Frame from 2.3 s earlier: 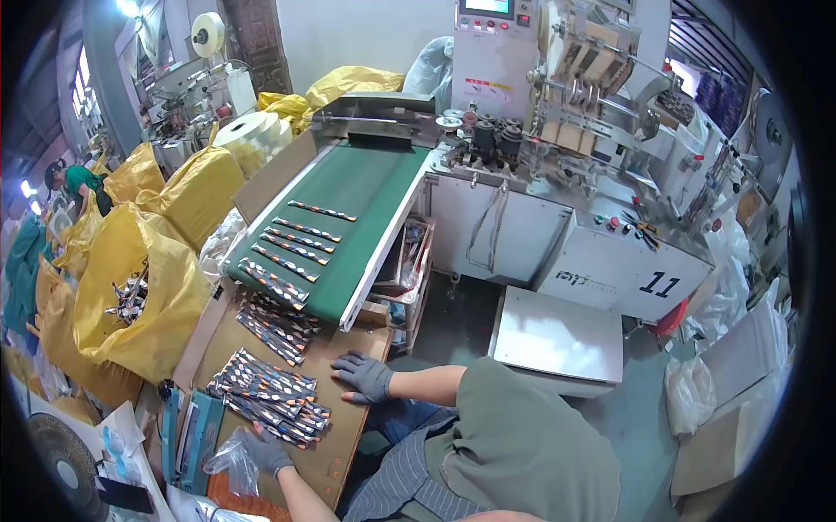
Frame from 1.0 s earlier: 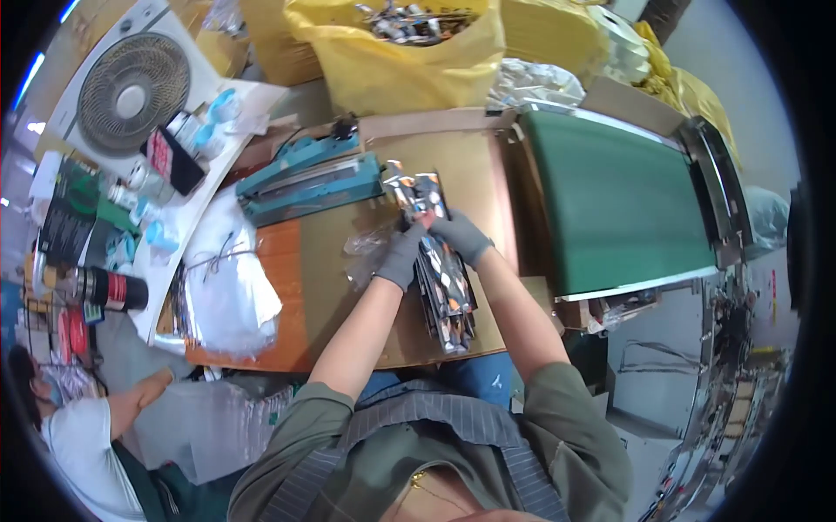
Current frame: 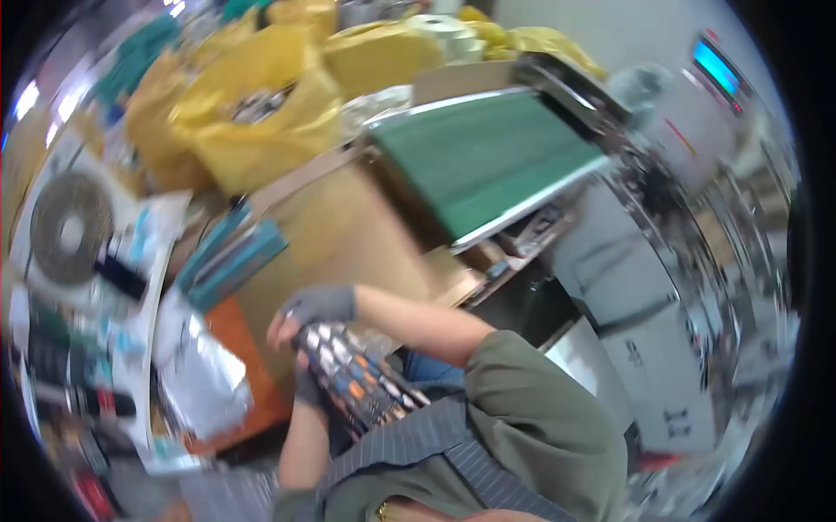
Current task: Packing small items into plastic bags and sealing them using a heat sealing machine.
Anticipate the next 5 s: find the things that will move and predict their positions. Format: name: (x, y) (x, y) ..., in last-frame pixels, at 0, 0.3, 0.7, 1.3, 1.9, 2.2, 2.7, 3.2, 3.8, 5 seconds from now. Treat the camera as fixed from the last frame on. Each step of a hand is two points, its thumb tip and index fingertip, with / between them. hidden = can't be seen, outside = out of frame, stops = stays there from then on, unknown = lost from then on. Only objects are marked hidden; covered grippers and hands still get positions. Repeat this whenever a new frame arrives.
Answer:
bundle of patterned wrapped sticks: (355, 378) (354, 382) (346, 373) (282, 275) (270, 282) (258, 306) (264, 302) (259, 307) (244, 340) (244, 340)
small clear plastic bag: (250, 308) (249, 309) (317, 339) (275, 274) (281, 280) (268, 304) (265, 299) (260, 306) (244, 340) (244, 340)
left hand: (292, 354)/(329, 325) (211, 314)/(220, 294) (310, 384)/(318, 392) (250, 295)/(251, 294) (238, 259)/(247, 258) (230, 269)/(212, 249) (245, 280)/(251, 285) (240, 286)/(245, 289) (213, 338)/(202, 339) (215, 363)/(233, 359)
right hand: (289, 341)/(277, 343) (290, 329)/(275, 334) (345, 351)/(321, 332) (305, 240)/(302, 234) (303, 205)/(306, 178) (264, 244)/(280, 257) (201, 199)/(214, 185) (249, 207)/(258, 208) (357, 352)/(349, 314) (337, 294)/(345, 299)

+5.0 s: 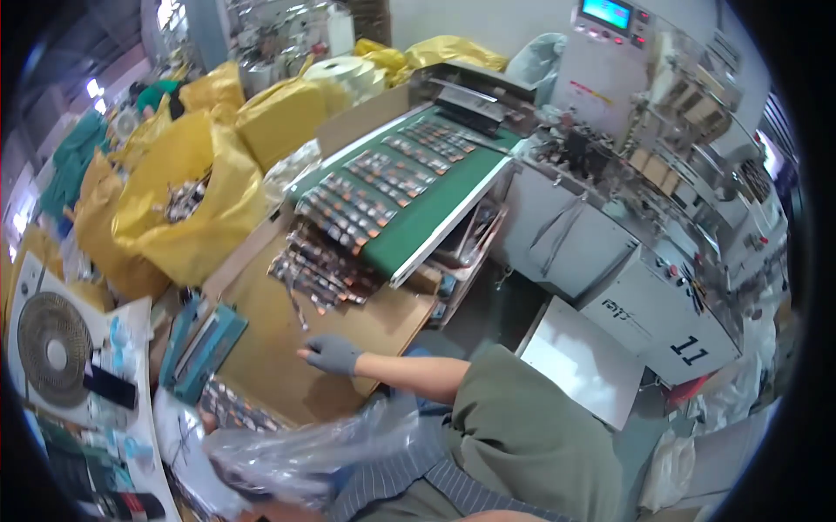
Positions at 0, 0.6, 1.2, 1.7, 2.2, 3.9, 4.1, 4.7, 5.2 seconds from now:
bundle of patterned wrapped sticks: (320, 271) (320, 271) (313, 273) (294, 312) (294, 312) (265, 318) (273, 334) (353, 416) (355, 401)
small clear plastic bag: (307, 450) (292, 388) (262, 392) (237, 352) (237, 352) (237, 352) (237, 352) (262, 383) (338, 384)
left hand: (209, 437)/(222, 430) (230, 405)/(227, 379) (246, 364)/(234, 353) (285, 333)/(262, 334) (286, 332)/(263, 332) (276, 347)/(228, 315) (293, 360)/(252, 326) (232, 410)/(228, 395) (355, 442)/(344, 450)
right hand: (304, 351)/(314, 354) (299, 371)/(298, 358) (305, 280)/(316, 229) (341, 215)/(348, 192) (405, 177)/(415, 170) (267, 340)/(242, 281) (260, 363)/(239, 306) (275, 390)/(263, 400) (364, 394)/(362, 413)

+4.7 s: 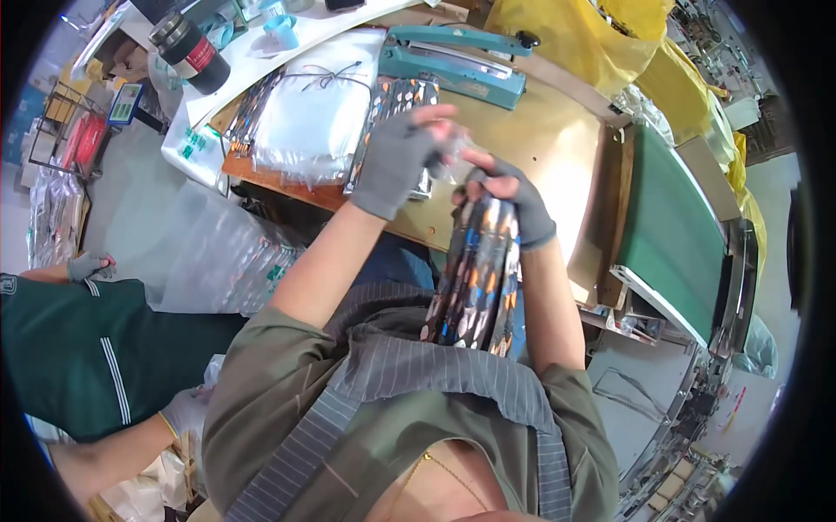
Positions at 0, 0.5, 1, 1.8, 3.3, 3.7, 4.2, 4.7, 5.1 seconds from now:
bundle of patterned wrapped sticks: (389, 117) (389, 117) (389, 117) (389, 117) (389, 117) (370, 219) (149, 270) (206, 276) hidden
small clear plastic bag: (389, 117) (389, 117) (389, 117) (389, 117) (389, 117) (370, 219) (149, 270) (206, 276) hidden
bundle of patterned wrapped sticks: (479, 271) (486, 263) (543, 149) (510, 156) (404, 134) (388, 187) (161, 254) (216, 268) hidden
small clear plastic bag: (451, 147) (488, 233) (537, 150) (500, 161) (401, 141) (400, 186) (173, 248) (223, 267) hidden
large translucent sack of packets: (229, 254) (229, 254) (229, 254) (229, 254) (229, 254) (229, 254) (241, 261) (221, 265) (189, 339)
left hand: (440, 133)/(448, 120) (469, 295)/(449, 283) (521, 113)/(513, 112) (565, 95)/(557, 69) (416, 103)/(397, 93) (358, 164)/(348, 146) (211, 304)/(208, 307) (208, 318)/(203, 322) (239, 226)/(238, 216)
right hand: (498, 183)/(468, 166) (516, 280)/(477, 275) (612, 160)/(613, 156) (565, 117)/(574, 126) (464, 109)/(488, 100) (406, 196)/(397, 172) (189, 253)/(171, 235) (228, 251)/(207, 240) (311, 193)/(310, 173)

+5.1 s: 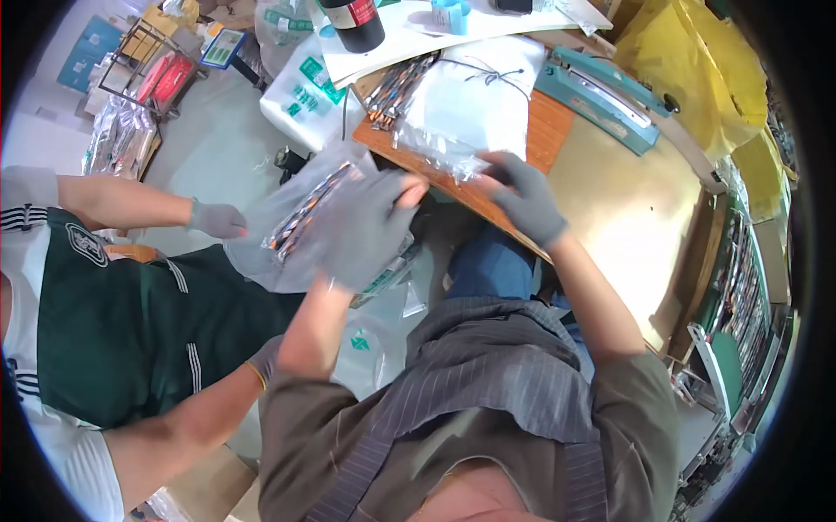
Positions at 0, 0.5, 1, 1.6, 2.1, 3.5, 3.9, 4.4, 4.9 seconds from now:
bundle of patterned wrapped sticks: hidden (693, 249) (693, 249) (693, 249) (693, 249) (691, 240) (662, 230) (682, 176) (650, 238)
large translucent sack with green print: (375, 337) (359, 350) (429, 275) (352, 302) (416, 228) (412, 234) stops
left hand: (411, 203)/(406, 190) (357, 315)/(344, 300) (408, 220)/(395, 217) (292, 378)/(259, 339) (423, 199)/(414, 183) (661, 200)/(650, 202) (668, 203)/(649, 207) (674, 214)/(675, 161) (646, 269)/(662, 231)
right hand: (482, 189)/(480, 167) (544, 287)/(539, 271) (467, 255)/(468, 242) (432, 265)/(412, 232) (540, 241)/(531, 213) (712, 267)/(722, 252) (678, 210)/(685, 228) (678, 210)/(679, 184) (665, 225)/(687, 180)

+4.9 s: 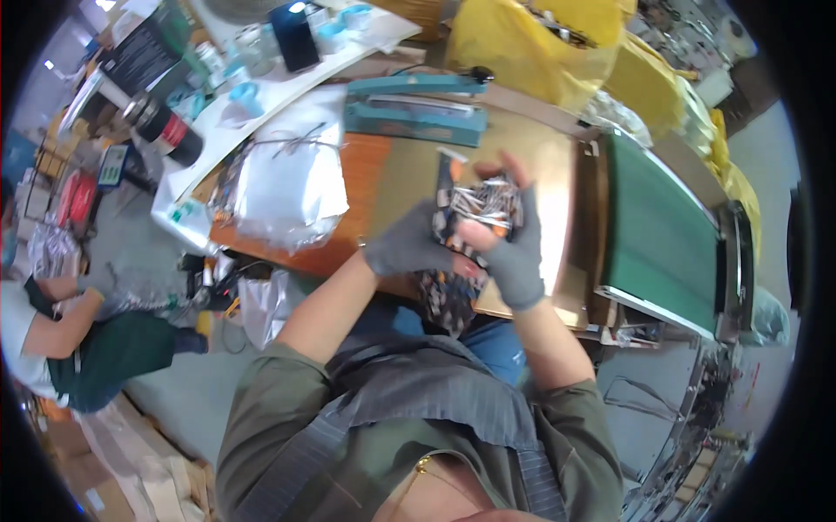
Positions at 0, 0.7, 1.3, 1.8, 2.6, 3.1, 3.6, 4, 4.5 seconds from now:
bundle of patterned wrapped sticks: (464, 241) (418, 320) (448, 332) (442, 322) (504, 206) (417, 209) (446, 192) (410, 160) (404, 161)
small clear plastic bag: hidden (288, 200) (364, 235) (438, 294) (504, 212) (415, 210) (446, 183) (407, 155) (402, 160)
left hand: (475, 273)/(488, 224) (298, 174)/(293, 177) (341, 156)/(348, 177) (444, 346)/(415, 348) (479, 142)/(477, 148) (499, 167)/(506, 159) (458, 169)/(452, 167) (426, 137)/(421, 143) (412, 138)/(400, 143)
right hand: (460, 225)/(497, 157) (422, 235)/(407, 226) (465, 242)/(440, 213) (468, 321)/(450, 315) (580, 169)/(580, 169) (506, 198)/(522, 184) (496, 76)/(514, 79) (484, 92)/(492, 99) (483, 121)/(495, 114)

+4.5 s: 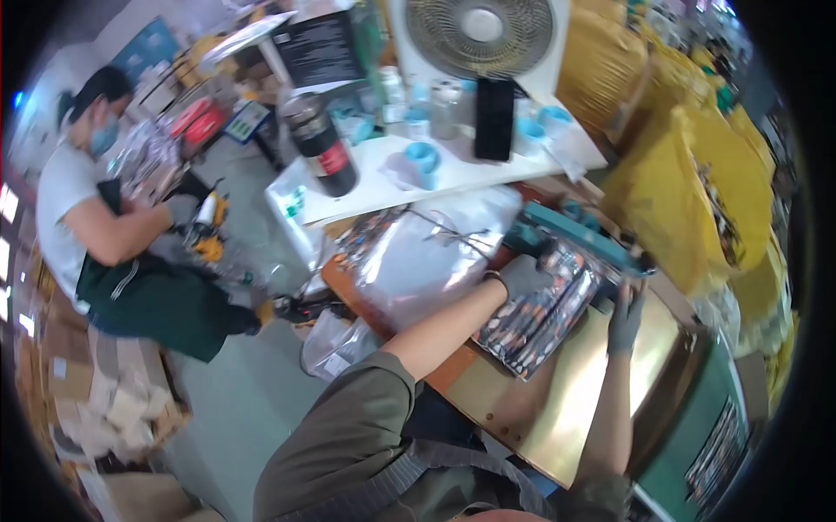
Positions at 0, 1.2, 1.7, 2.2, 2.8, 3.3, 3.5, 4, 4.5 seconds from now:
bundle of patterned wrapped sticks: (542, 309) (539, 521) (539, 521) (539, 521) (539, 521) hidden hidden hidden hidden
small clear plastic bag: (542, 309) (539, 521) (539, 521) (539, 521) (539, 521) hidden hidden hidden hidden
black thermos with red label: (320, 146) (514, 463) outside outside hidden hidden hidden hidden hidden
round steel thermos lid: (303, 112) (547, 368) (578, 441) outside hidden hidden hidden hidden hidden
left hand: (555, 280)/(540, 273) (506, 485)/(545, 427) outside/(588, 508) outside unknown
right hand: (621, 289)/(631, 282) (525, 509)/(572, 465) outside unknown

